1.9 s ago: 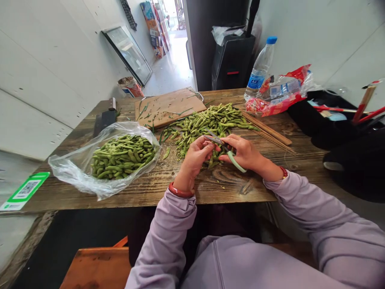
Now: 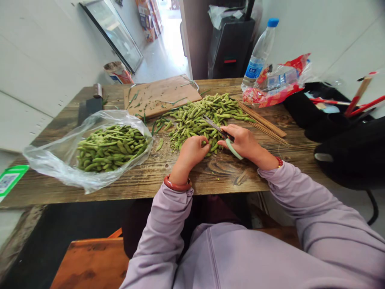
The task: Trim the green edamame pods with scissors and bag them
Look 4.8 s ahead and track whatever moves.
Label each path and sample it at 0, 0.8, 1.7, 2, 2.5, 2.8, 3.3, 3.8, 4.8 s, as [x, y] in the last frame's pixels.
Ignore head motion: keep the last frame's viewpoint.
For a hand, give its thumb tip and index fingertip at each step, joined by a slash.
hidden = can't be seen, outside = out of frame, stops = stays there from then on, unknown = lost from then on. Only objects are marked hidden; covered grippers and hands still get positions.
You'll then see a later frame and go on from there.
scissors with pale green handles: [225, 136] [222, 140] [222, 143] [222, 143] [221, 143] [221, 142] [222, 139] [222, 140] [221, 142]
green edamame pod: [205, 143] [202, 135] [202, 136] [202, 135] [203, 138] [202, 137] [189, 132] [195, 132] [205, 139]
left hand: [208, 145]/[209, 147] [209, 134]/[206, 134] [210, 135]/[210, 135] [208, 135]/[210, 136] [213, 138]/[213, 137] [208, 137]/[209, 136] [199, 128]/[193, 131] [201, 127]/[194, 132] [213, 135]/[212, 137]
right hand: [219, 142]/[218, 133] [217, 147]/[215, 135] [215, 151]/[213, 139] [217, 150]/[214, 139] [215, 152]/[214, 139] [215, 149]/[214, 137] [216, 147]/[216, 136] [214, 150]/[214, 133] [213, 151]/[213, 138]

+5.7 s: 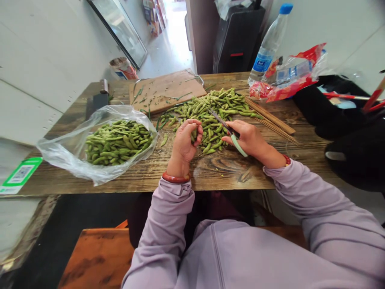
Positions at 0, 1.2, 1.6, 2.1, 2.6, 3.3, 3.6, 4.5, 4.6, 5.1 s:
scissors with pale green handles: [230, 132] [228, 133] [226, 137] [226, 138] [226, 139] [227, 134] [226, 136] [225, 137] [226, 136] [227, 133]
left hand: [199, 125]/[199, 125] [210, 128]/[205, 128] [215, 130]/[214, 129] [218, 132]/[217, 131] [217, 134]/[216, 134] [205, 125]/[199, 125] [214, 130]/[208, 129] [208, 121]/[203, 128] [206, 120]/[201, 126] [208, 134]/[210, 136]
right hand: [223, 139]/[222, 127] [221, 141]/[220, 128] [219, 146]/[218, 131] [219, 147]/[218, 134] [221, 146]/[218, 135] [219, 143]/[219, 127] [218, 147]/[217, 129] [218, 145]/[218, 134] [219, 144]/[219, 133] [221, 141]/[221, 130]

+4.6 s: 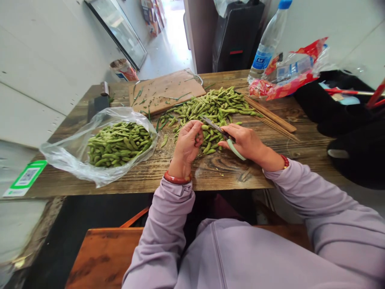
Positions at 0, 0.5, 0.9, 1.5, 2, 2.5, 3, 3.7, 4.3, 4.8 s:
green edamame pod: hidden hidden hidden [194, 130] [198, 128] [202, 127] [203, 130] [204, 132] [204, 134] [202, 130]
left hand: [204, 120]/[200, 127] [208, 134]/[209, 136] [203, 138]/[204, 139] [207, 128]/[201, 128] [207, 128]/[204, 126] [205, 126]/[201, 126] [211, 129]/[211, 130] [211, 131]/[212, 133] [215, 133]/[216, 133] [210, 129]/[207, 131]

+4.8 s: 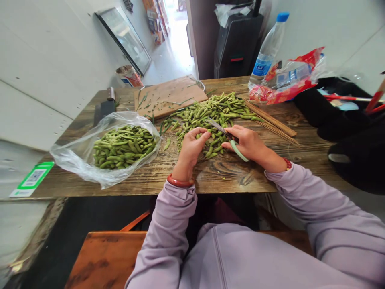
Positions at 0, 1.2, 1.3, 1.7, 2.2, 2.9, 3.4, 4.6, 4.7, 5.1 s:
left hand: [212, 133]/[209, 135] [217, 133]/[210, 137] [216, 132]/[209, 137] [209, 130]/[202, 133] [213, 136]/[213, 137] [212, 132]/[211, 134] [215, 134]/[214, 137] [204, 131]/[199, 130] [205, 131]/[200, 130] [217, 137]/[213, 136]

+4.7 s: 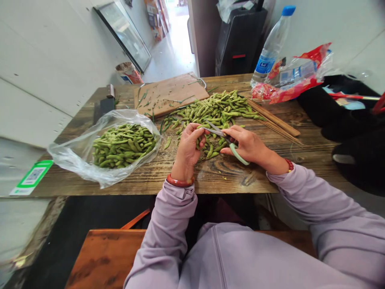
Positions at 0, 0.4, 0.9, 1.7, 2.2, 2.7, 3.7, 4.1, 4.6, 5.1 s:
scissors with pale green handles: [228, 140] [228, 138] [228, 139] [227, 138] [230, 130] [230, 133] [231, 133] [230, 137] [227, 139] [228, 141]
green edamame pod: [203, 127] [210, 135] [212, 136] [210, 134] hidden hidden hidden hidden hidden hidden
left hand: [206, 130]/[201, 129] [219, 136]/[215, 135] [221, 138]/[216, 139] [220, 132]/[214, 139] [204, 130]/[202, 136] [126, 129]/[128, 127] [215, 134]/[211, 135] [215, 133]/[213, 130] [217, 136]/[217, 134] [219, 135]/[219, 135]
right hand: [221, 151]/[219, 134] [220, 149]/[219, 133] [219, 150]/[219, 134] [221, 146]/[221, 135] [224, 140]/[225, 127] [223, 142]/[225, 130] [224, 139]/[224, 126] [223, 143]/[222, 130] [220, 150]/[218, 133] [220, 151]/[219, 136]

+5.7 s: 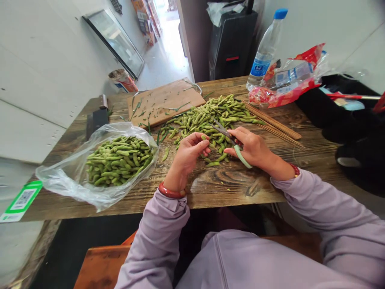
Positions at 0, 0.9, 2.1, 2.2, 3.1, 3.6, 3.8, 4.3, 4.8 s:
scissors with pale green handles: [232, 140] [230, 147] [231, 150] [230, 147] [229, 146] [229, 147] [228, 148] [228, 150] [230, 144]
green edamame pod: [205, 138] [208, 141] [197, 139] [192, 139] hidden hidden hidden hidden hidden
left hand: [213, 142]/[208, 141] [216, 142]/[208, 144] [197, 130]/[196, 138] [190, 130]/[191, 137] [203, 146]/[204, 145] [211, 142]/[211, 142] [217, 145]/[216, 145] [217, 148]/[217, 148] [209, 141]/[205, 141]
right hand: [224, 150]/[223, 135] [221, 158]/[221, 141] [223, 157]/[222, 144] [224, 155]/[223, 142] [224, 154]/[222, 141] [223, 157]/[219, 141] [222, 159]/[219, 143] [223, 159]/[220, 146] [225, 153]/[223, 139]

